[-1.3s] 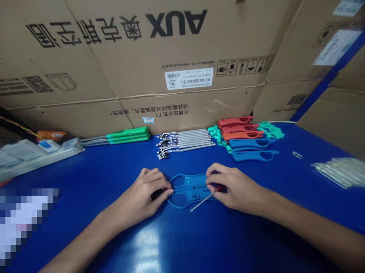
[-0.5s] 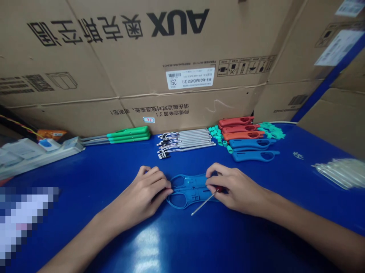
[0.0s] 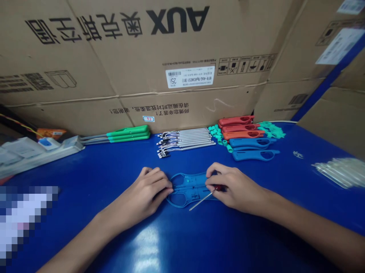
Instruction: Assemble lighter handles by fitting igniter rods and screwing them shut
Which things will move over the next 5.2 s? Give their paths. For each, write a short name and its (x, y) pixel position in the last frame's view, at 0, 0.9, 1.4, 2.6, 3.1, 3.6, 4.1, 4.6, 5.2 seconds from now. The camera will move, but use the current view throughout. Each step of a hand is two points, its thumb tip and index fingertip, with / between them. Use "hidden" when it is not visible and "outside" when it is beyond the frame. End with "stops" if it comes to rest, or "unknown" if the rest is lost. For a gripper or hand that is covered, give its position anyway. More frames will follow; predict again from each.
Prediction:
red-handled screwdriver: (208, 196) (208, 195) (205, 193) (204, 198) (206, 206) (207, 204) (206, 197) (206, 194) (204, 191)
left hand: (173, 190)/(171, 193) (170, 190)/(172, 199) (171, 189)/(170, 198) (169, 190)/(171, 204) (169, 188)/(170, 197) (170, 190)/(171, 198) (170, 192)/(172, 202) (170, 194)/(171, 201) (171, 192)/(171, 200)
right hand: (213, 188)/(211, 193) (213, 188)/(212, 197) (212, 189)/(211, 196) (214, 191)/(214, 200) (216, 194)/(214, 200) (217, 194)/(218, 201) (215, 191)/(214, 200) (214, 191)/(212, 198) (214, 193)/(209, 197)

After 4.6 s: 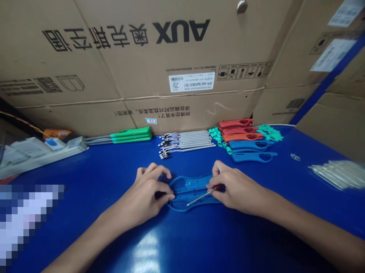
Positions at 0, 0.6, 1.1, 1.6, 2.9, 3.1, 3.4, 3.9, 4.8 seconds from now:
red-handled screwdriver: (206, 194) (204, 190) (203, 192) (201, 194) (199, 194) (199, 194) (199, 194) (200, 195) (201, 199)
right hand: (214, 191)/(212, 197) (214, 193)/(209, 197) (213, 194)/(212, 199) (214, 193)/(216, 198) (213, 195)/(213, 199) (212, 194)/(212, 199) (212, 194)/(212, 199) (212, 194)/(212, 200) (218, 194)/(220, 202)

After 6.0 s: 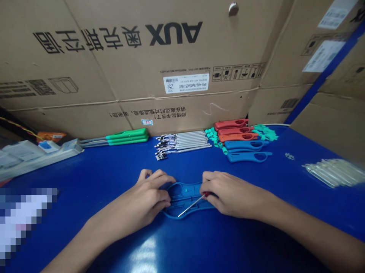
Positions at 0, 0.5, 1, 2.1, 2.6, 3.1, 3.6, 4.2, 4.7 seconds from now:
left hand: (170, 200)/(168, 210) (171, 197)/(170, 206) (171, 198)/(170, 209) (171, 198)/(175, 199) (173, 196)/(175, 200) (171, 197)/(172, 203) stops
right hand: (209, 195)/(211, 204) (206, 195)/(208, 201) (208, 193)/(210, 201) (205, 192)/(206, 196) (208, 192)/(209, 199) (208, 194)/(208, 200) (208, 193)/(209, 199) (208, 195)/(210, 202) (209, 195)/(210, 202)

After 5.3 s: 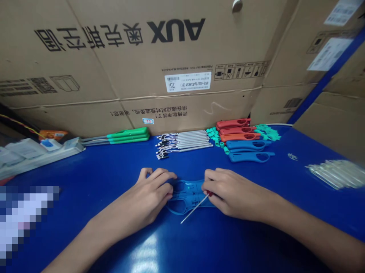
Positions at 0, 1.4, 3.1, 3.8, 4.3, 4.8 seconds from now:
red-handled screwdriver: (200, 204) (200, 204) hidden hidden (242, 138) (209, 184)
green plastic trigger: hidden hidden hidden hidden (226, 142) (199, 191)
left hand: (171, 192)/(171, 199) (172, 193)/(173, 199) (162, 203)/(174, 182) (164, 200)/(176, 183) (164, 202)/(173, 193) (165, 201)/(167, 200)

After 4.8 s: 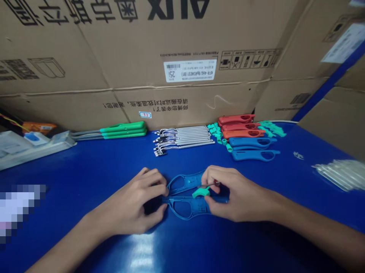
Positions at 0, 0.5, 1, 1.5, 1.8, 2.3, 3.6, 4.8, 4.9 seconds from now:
red-handled screwdriver: (212, 185) (203, 202) (200, 206) (204, 208) (205, 209) (204, 210) (210, 218) (204, 219) (204, 219)
green plastic trigger: (201, 193) (200, 196) (192, 198) (193, 200) (192, 201) (191, 200) (192, 201) (187, 202) (187, 202)
right hand: (210, 198)/(219, 194) (211, 201)/(215, 201) (196, 208)/(206, 206) (210, 201)/(215, 206) (209, 200)/(216, 208) (209, 199)/(214, 208) (209, 201)/(219, 211) (207, 203)/(210, 216) (207, 203)/(210, 216)

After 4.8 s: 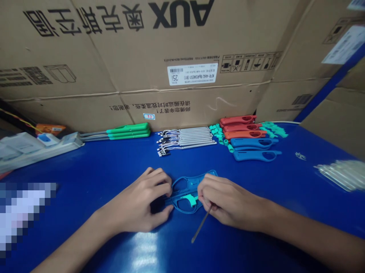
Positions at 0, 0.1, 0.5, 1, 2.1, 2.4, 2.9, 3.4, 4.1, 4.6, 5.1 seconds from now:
red-handled screwdriver: (206, 215) (207, 216) (210, 210) (206, 176) (207, 191) (205, 191) (223, 148) (232, 140) (229, 145) (224, 153) (222, 153)
blue lighter handle half: (200, 201) (199, 201) (200, 200) (194, 198) (195, 198) (193, 197) (193, 196) (196, 199) stops
green plastic trigger: (190, 199) (190, 199) (191, 200) (191, 200) (184, 199) (182, 198) (183, 198) (186, 202) stops
metal igniter rod with wires: (188, 146) (188, 146) (188, 146) (188, 146) (188, 146) (188, 146) (188, 146) (188, 146) (185, 149) (178, 153) (175, 152)
left hand: (170, 205)/(168, 202) (169, 205)/(168, 202) (169, 205)/(168, 202) (161, 202)/(162, 199) (181, 209)/(187, 205) (180, 208)/(186, 205) (179, 210)/(187, 205) (181, 214)/(188, 209) (181, 214)/(188, 208) (181, 214)/(188, 208) (182, 214)/(191, 205)
right hand: (209, 200)/(213, 213) (210, 200)/(213, 213) (214, 198)/(218, 208) (204, 183)/(214, 183) (208, 187)/(221, 194) (206, 189)/(216, 192) (226, 147)/(224, 152) (235, 138)/(235, 142) (232, 144)/(232, 146) (224, 151)/(224, 155) (223, 151)/(223, 156)

